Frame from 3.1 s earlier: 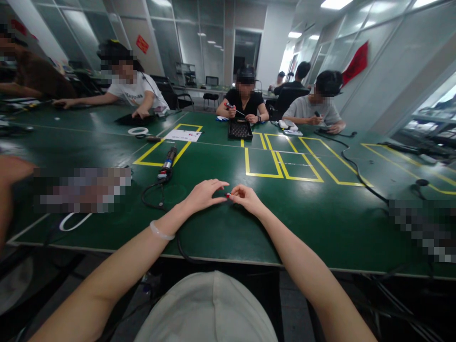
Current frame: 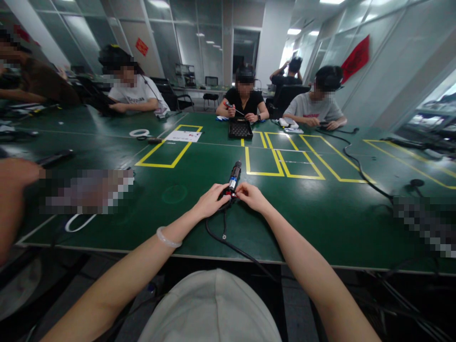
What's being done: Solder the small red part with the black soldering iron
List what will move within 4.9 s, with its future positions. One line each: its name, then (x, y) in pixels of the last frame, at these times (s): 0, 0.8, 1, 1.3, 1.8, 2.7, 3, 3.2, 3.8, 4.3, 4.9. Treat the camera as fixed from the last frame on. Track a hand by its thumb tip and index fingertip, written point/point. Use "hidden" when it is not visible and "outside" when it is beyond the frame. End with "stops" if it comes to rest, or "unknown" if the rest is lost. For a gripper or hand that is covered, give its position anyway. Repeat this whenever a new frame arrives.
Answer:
black corded soldering tool with blue label: (233, 181) (231, 180) (226, 177) (207, 172) (174, 164) stops
small red part: (234, 194) (232, 193) (226, 193) (207, 185) (175, 175) (189, 172) (195, 171) (228, 182) (230, 192) stops
left hand: (230, 196)/(231, 185) (230, 200)/(231, 182) (224, 198)/(225, 180) (206, 188)/(204, 174) (175, 177)/(171, 168) (171, 169)/(169, 170) (195, 169)/(195, 170) (227, 183)/(226, 183) (230, 196)/(234, 186) (230, 195)/(233, 186) (171, 176)/(161, 181)

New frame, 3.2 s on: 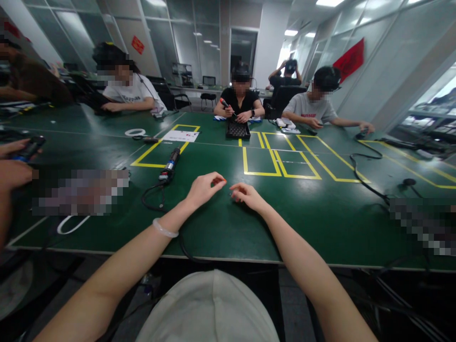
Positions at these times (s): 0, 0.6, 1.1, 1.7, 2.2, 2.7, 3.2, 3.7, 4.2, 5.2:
black corded soldering tool with blue label: (170, 164) (170, 164) (170, 164) (169, 165) (176, 166) (210, 180) (221, 183) (221, 184) (221, 184) (212, 173)
small red part: (226, 182) (228, 193) (229, 195) (230, 193) (229, 194) (231, 195) (232, 197) (230, 196) (229, 197) hidden
left hand: (225, 183)/(224, 183) (228, 196)/(231, 187) (228, 196)/(231, 186) (168, 177)/(157, 181) (187, 182)/(181, 190) (222, 203)/(215, 208) (228, 210)/(220, 215) (228, 211)/(220, 215) (228, 210)/(219, 216) (214, 192)/(215, 190)

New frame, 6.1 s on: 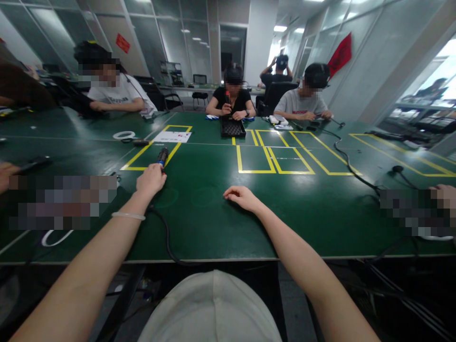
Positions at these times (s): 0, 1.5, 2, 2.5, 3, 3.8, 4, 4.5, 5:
black corded soldering tool with blue label: (161, 161) (157, 166) (157, 166) (160, 164) (163, 167) (213, 183) stops
left hand: (166, 175)/(163, 168) (226, 193)/(230, 181) (225, 194)/(229, 181) (172, 176)/(165, 175) (175, 181)/(167, 189) (220, 209)/(211, 213) (222, 212)/(214, 215) stops

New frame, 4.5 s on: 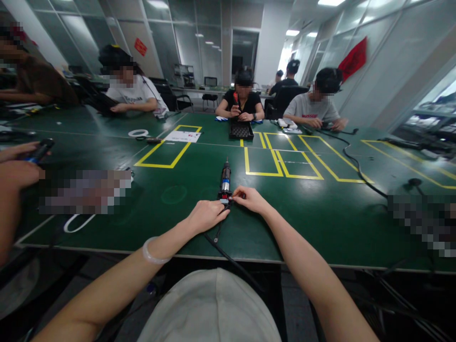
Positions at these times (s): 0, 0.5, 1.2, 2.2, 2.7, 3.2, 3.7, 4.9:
black corded soldering tool with blue label: (226, 183) (225, 183) (227, 177) (169, 160) (168, 161) (166, 164) (166, 164) (171, 166)
left hand: (229, 211)/(222, 213) (230, 210)/(223, 215) (234, 200)/(232, 196) (177, 174)/(168, 170) (187, 171)/(183, 170) (233, 193)/(232, 189) (233, 198)/(233, 194) (180, 182)/(172, 188)
right hand: (233, 199)/(234, 198) (236, 199)/(233, 198) (238, 199)/(236, 197) (239, 198)/(236, 197) (237, 198)/(235, 197) (234, 189)/(235, 193) (232, 195)/(236, 195) (233, 198)/(235, 194)

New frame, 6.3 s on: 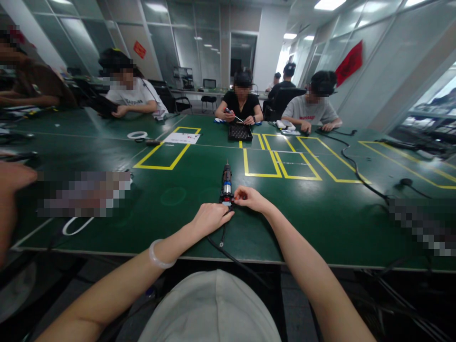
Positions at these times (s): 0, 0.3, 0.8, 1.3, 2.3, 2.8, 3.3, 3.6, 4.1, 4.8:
black corded soldering tool with blue label: (227, 185) (227, 186) (226, 184) (225, 182) (171, 166) (171, 168) (171, 168) (171, 168) (174, 165) (182, 173)
small red part: (234, 199) (233, 199) (233, 199) hidden hidden (219, 191) (235, 194) (233, 195) stops
left hand: (233, 213)/(225, 218) (233, 213)/(224, 218) (230, 200)/(226, 201) (231, 202)/(229, 196) (174, 177)/(169, 173) (223, 181)/(226, 183) (236, 196)/(235, 192) (232, 196)/(231, 194) (180, 175)/(176, 173) (195, 190)/(189, 197)
right hand: (234, 203)/(236, 199) (234, 203)/(235, 200) (239, 201)/(235, 196) (237, 201)/(235, 196) (235, 201)/(233, 198) (233, 194)/(234, 195) (233, 193)/(235, 195) (233, 194)/(235, 195) (233, 196)/(236, 194) (234, 199)/(236, 195)

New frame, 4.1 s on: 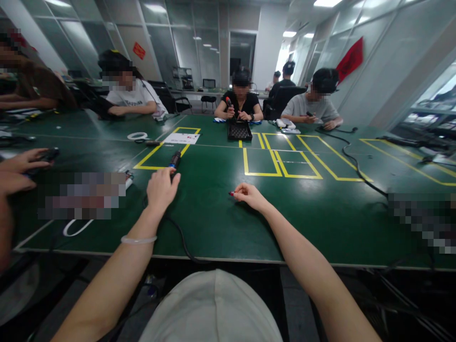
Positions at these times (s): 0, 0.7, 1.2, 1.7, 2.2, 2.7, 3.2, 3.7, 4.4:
black corded soldering tool with blue label: (173, 165) (182, 173) (217, 184) (223, 186) (224, 187) (222, 184) (215, 179) (169, 163) (168, 164)
left hand: (180, 175)/(176, 173) (194, 190)/(189, 197) (227, 211)/(219, 216) (231, 214)/(224, 219) (231, 213)/(224, 220) (231, 198)/(230, 192) (220, 196)/(219, 193) (173, 176)/(171, 171) (191, 170)/(190, 170)

